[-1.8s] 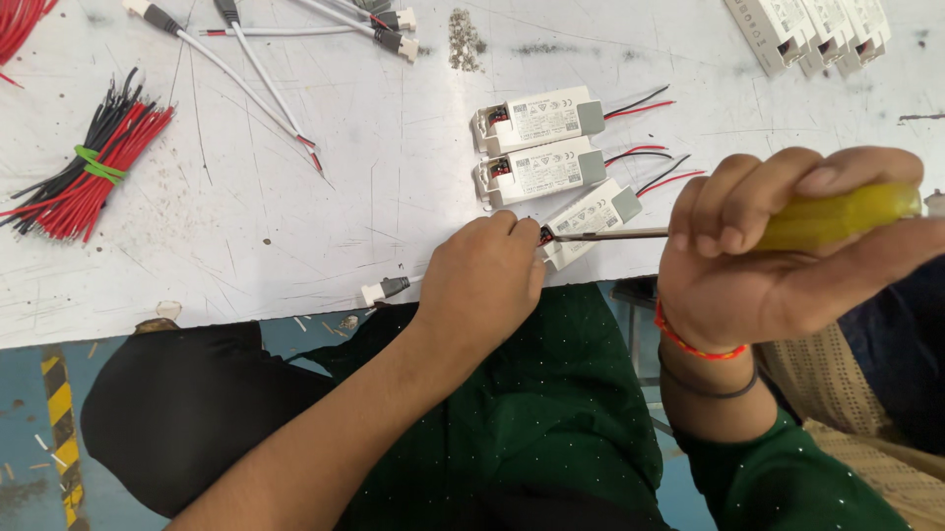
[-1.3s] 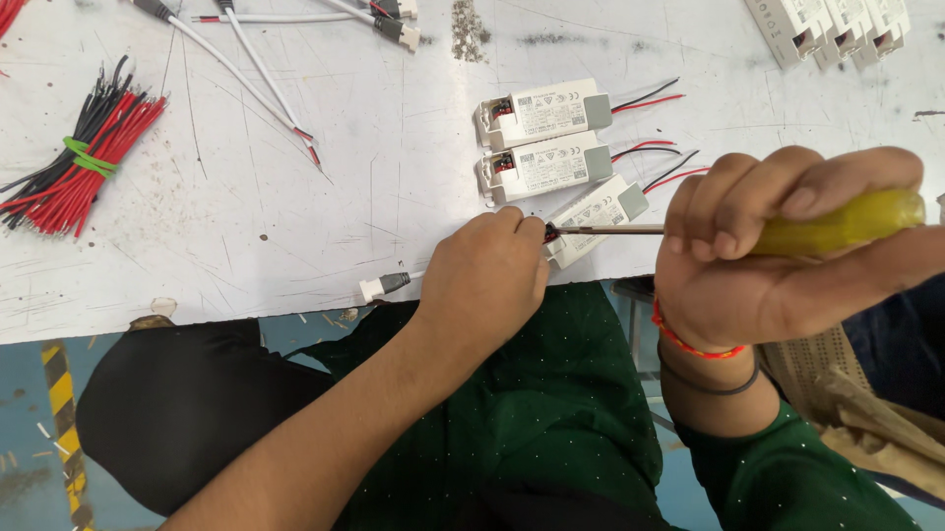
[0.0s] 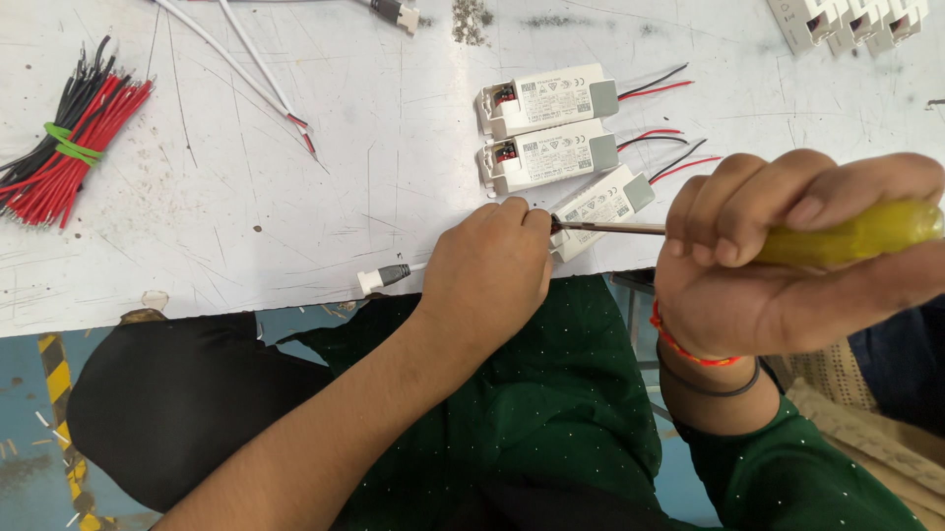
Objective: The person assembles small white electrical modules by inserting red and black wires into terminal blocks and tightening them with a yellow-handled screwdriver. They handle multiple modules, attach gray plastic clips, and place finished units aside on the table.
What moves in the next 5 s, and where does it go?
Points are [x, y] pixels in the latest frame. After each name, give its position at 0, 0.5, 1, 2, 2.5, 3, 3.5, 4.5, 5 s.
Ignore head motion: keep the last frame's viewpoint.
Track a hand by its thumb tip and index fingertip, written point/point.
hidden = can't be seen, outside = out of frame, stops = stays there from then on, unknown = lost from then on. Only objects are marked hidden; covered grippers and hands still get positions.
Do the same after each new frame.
yellow-handled screwdriver: [783, 240] [751, 250] [738, 238] [752, 251] [750, 248] [739, 253] [753, 204] [661, 220] [727, 226]
white module with red and black leads: [600, 212] [597, 214] [596, 214] [596, 214] [600, 213] [598, 213] [596, 214] [613, 212] [630, 201]
white cable with connector: [421, 267] [425, 269] [427, 267] [424, 272] [429, 268] [442, 263] [440, 263] [514, 225] [514, 225]
left hand: [539, 253]/[531, 239] [535, 251]/[531, 241] [531, 256]/[533, 246] [530, 265]/[531, 251] [535, 263]/[535, 252] [546, 270]/[547, 259] [538, 248]/[534, 236] [451, 92]/[453, 87] outside
right hand: outside/[806, 209] outside/[776, 216] [942, 277]/[762, 204] [914, 312]/[766, 217] [914, 310]/[754, 221] [894, 310]/[739, 222] outside/[766, 192] [604, 245]/[631, 180] [656, 231]/[688, 197]

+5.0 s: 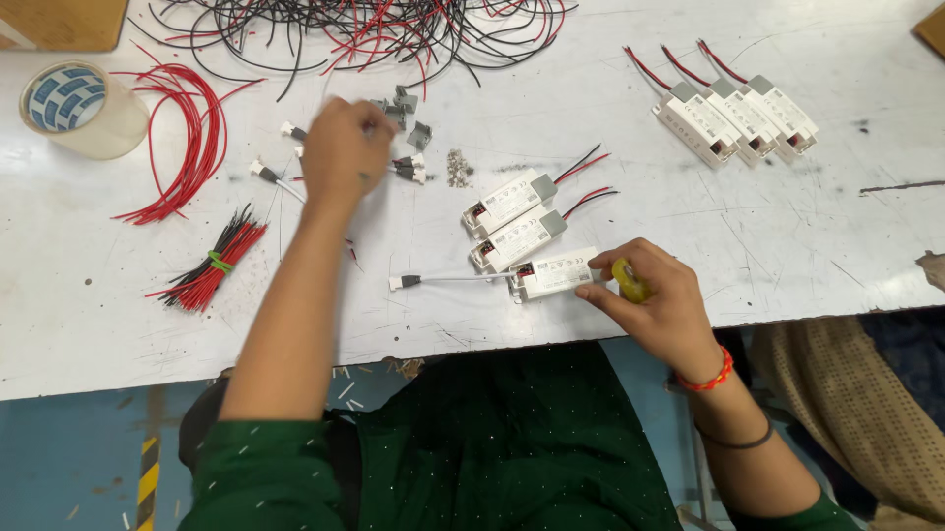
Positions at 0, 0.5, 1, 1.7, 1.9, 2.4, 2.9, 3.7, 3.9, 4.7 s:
yellow-handled screwdriver: [631, 283] [609, 304] [551, 254] [547, 262] [546, 278] [560, 274] [547, 258] [553, 275] [573, 287] [568, 297]
white module with red and black leads: [558, 274] [561, 253] [532, 260] [517, 263] [530, 272] [553, 266] [545, 261] [540, 270] [543, 273] [542, 285]
white cable with connector: [452, 279] [452, 279] [429, 274] [394, 269] [407, 266] [471, 272] [430, 273] [422, 276] [427, 286] [432, 321]
gray plastic clip: hidden [548, 293] [512, 256] [503, 262] [500, 274] [514, 271] [507, 261] [505, 272] [504, 273] [498, 290]
left hand: [385, 126]/[387, 128] [531, 283]/[542, 294] [481, 278]/[477, 262] [507, 289]/[507, 245] [491, 278]/[508, 242] [495, 271]/[496, 254] [488, 270]/[484, 270] [487, 277]/[481, 274] [492, 273]/[485, 270] [507, 305]/[502, 272]
right hand: [580, 292]/[599, 268] [555, 315]/[559, 281] [524, 274]/[520, 242] [505, 280]/[522, 251] [508, 293]/[520, 268] [519, 296]/[528, 268] [525, 279]/[506, 246] [538, 290]/[515, 272] [544, 306]/[513, 272] [528, 306]/[517, 268]

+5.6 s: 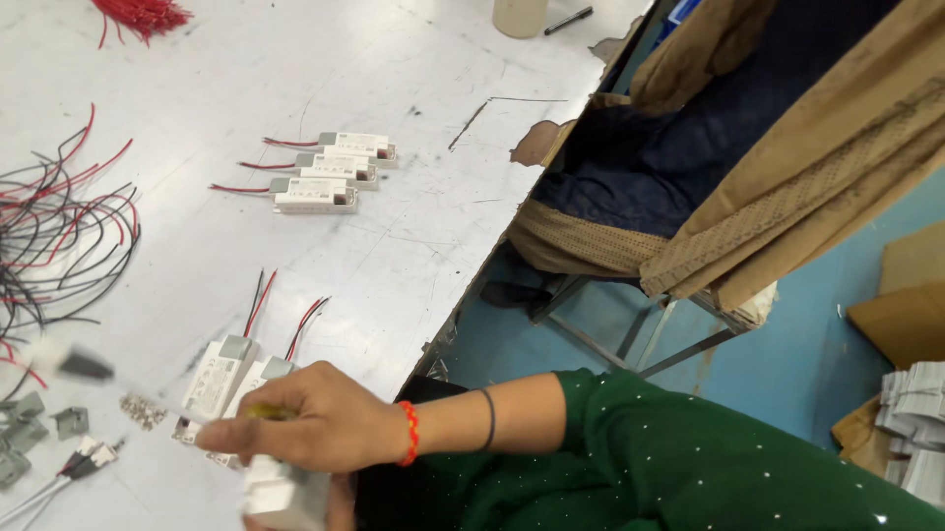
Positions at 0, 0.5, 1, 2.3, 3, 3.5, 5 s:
yellow-handled screwdriver: [269, 413] [239, 438] [201, 469] [253, 411] [297, 417] [315, 435] outside
white module with red and black leads: [285, 494] [272, 523] [260, 529] [195, 272] stops
white module with red and black leads: [263, 383] [263, 383] [263, 383] [216, 481] outside stops
white module with red and black leads: [216, 383] [216, 383] [216, 383] [186, 453] outside stops
white cable with connector: [145, 392] [139, 470] [123, 407] [60, 332] [60, 332] hidden hidden
white cable with connector: [52, 488] [52, 488] [52, 488] [52, 488] outside outside outside
left hand: [306, 473]/[271, 457] [281, 475]/[245, 460] [297, 518]/[258, 509] outside/[97, 519] outside outside outside
right hand: [224, 442]/[250, 466] [159, 446]/[192, 510] [177, 391]/[243, 483] [231, 484]/[185, 442] [285, 447]/[259, 425] [291, 465]/[272, 450] outside

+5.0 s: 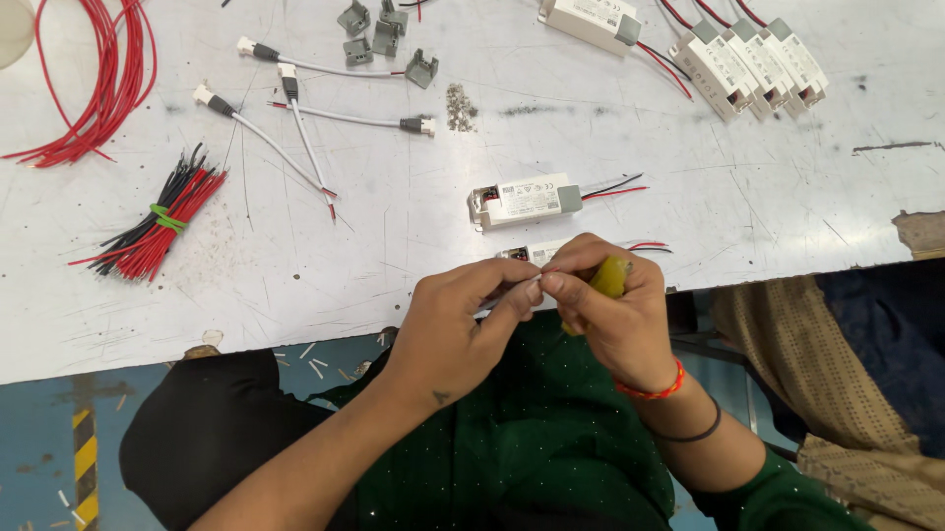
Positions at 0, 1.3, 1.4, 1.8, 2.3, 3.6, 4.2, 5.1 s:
yellow-handled screwdriver: [602, 286] [721, 238] [702, 240] [706, 241] [697, 243] [693, 240] [669, 249] [657, 247]
white cable with connector: [509, 291] [426, 279] [425, 287] [418, 296] [421, 298] stops
left hand: [534, 287]/[535, 276] [506, 278]/[502, 275] [508, 287]/[502, 283] [503, 289]/[502, 277] [509, 290]/[501, 287] [512, 297]/[500, 293] [510, 295]/[507, 277] [513, 295]/[515, 279]
right hand: [555, 278]/[550, 279] [798, 198]/[761, 202] [777, 204]/[742, 203] [735, 213]/[717, 224] [729, 214]/[713, 221] [741, 204]/[699, 220] [728, 219]/[676, 229] [659, 228]/[639, 233]

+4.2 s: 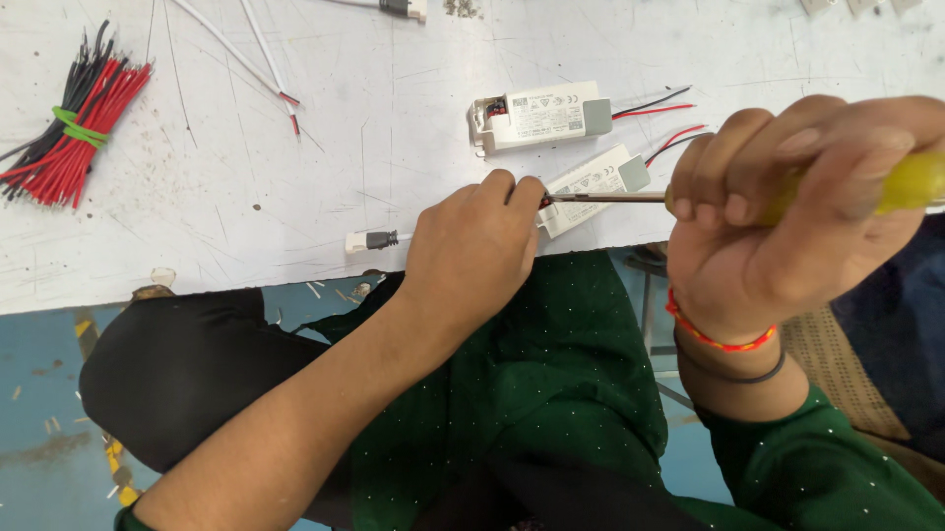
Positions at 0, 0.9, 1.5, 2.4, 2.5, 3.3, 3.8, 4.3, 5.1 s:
yellow-handled screwdriver: [768, 193] [760, 193] [798, 172] [672, 192] [708, 188] [696, 174] [570, 169] [590, 198] [599, 201]
white module with red and black leads: [592, 190] [590, 188] [591, 189] [590, 192] [595, 188] [600, 178] [561, 172] [561, 170] [567, 175]
white cable with connector: [413, 235] [420, 232] [425, 232] [451, 190] [451, 190] [451, 190] [395, 172] [398, 192] [409, 208]
gray plastic clip: outside outside outside outside outside [592, 155] [515, 170] [510, 172] [510, 186]
left hand: [526, 224]/[524, 202] [530, 225]/[534, 205] [533, 210]/[517, 195] [454, 57]/[449, 57] outside [566, 145]/[573, 122] [483, 173]/[471, 164] [513, 202]/[486, 159] [506, 199]/[509, 154]
right hand: [886, 159]/[782, 163] [779, 166]/[731, 166] [889, 119]/[828, 120] [602, 219]/[622, 158] [633, 201]/[657, 152] [599, 185]/[611, 162] [535, 190]/[527, 155] [542, 212]/[522, 165] [532, 203]/[547, 156]

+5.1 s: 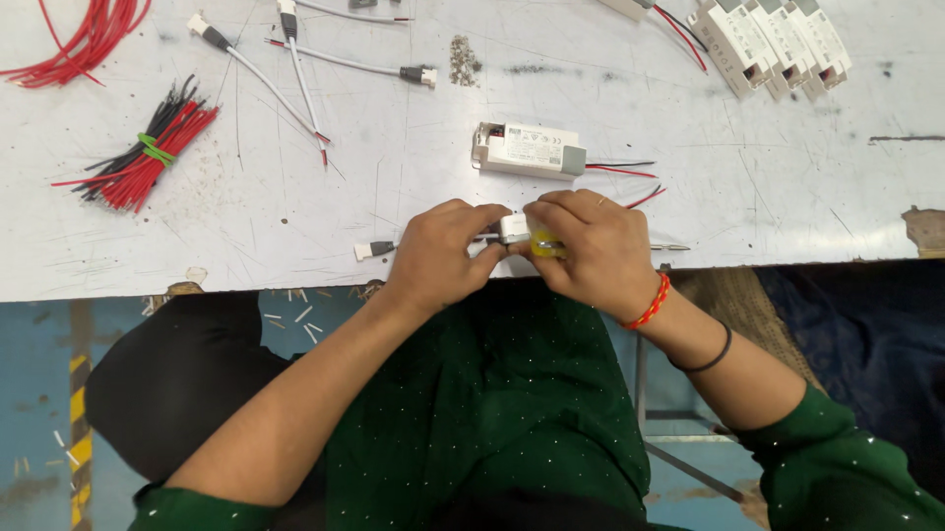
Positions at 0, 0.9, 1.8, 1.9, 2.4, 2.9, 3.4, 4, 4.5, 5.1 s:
yellow-handled screwdriver: [576, 245] [661, 179] [793, 116] [793, 117] [775, 92] [589, 215] [788, 215] [761, 201] [564, 224] [597, 230]
white module with red and black leads: [549, 226] [613, 261] [593, 17] [595, 17] outside outside stops
white module with red and black leads: [529, 150] [529, 150] [529, 150] [529, 150] [529, 150] [524, 189] [527, 206] [524, 210] [525, 213] [538, 224]
white cable with connector: [428, 243] [784, 125] outside outside outside stops
white cable with connector: [354, 65] [354, 65] [354, 65] [354, 65] [354, 65] [354, 65] [354, 65] [403, 100] [383, 41] [456, 174]
left hand: [504, 249]/[505, 214] [596, 286]/[581, 237] [619, 30]/[601, 28] [619, 30]/[587, 21] [620, 26]/[603, 38] [481, 220]/[494, 182] [502, 215]/[505, 161] [386, 103]/[412, 72] [362, 35]/outside [396, 143]/[331, 76]
right hand: [524, 249]/[533, 211] [722, 115]/[649, 193] [758, 57]/[771, 82] [757, 63]/[769, 86] [732, 88]/[755, 81] [548, 215]/[550, 173] [907, 159]/[847, 159] [721, 163]/[728, 160] [530, 225]/[527, 194] [557, 199]/[551, 196]

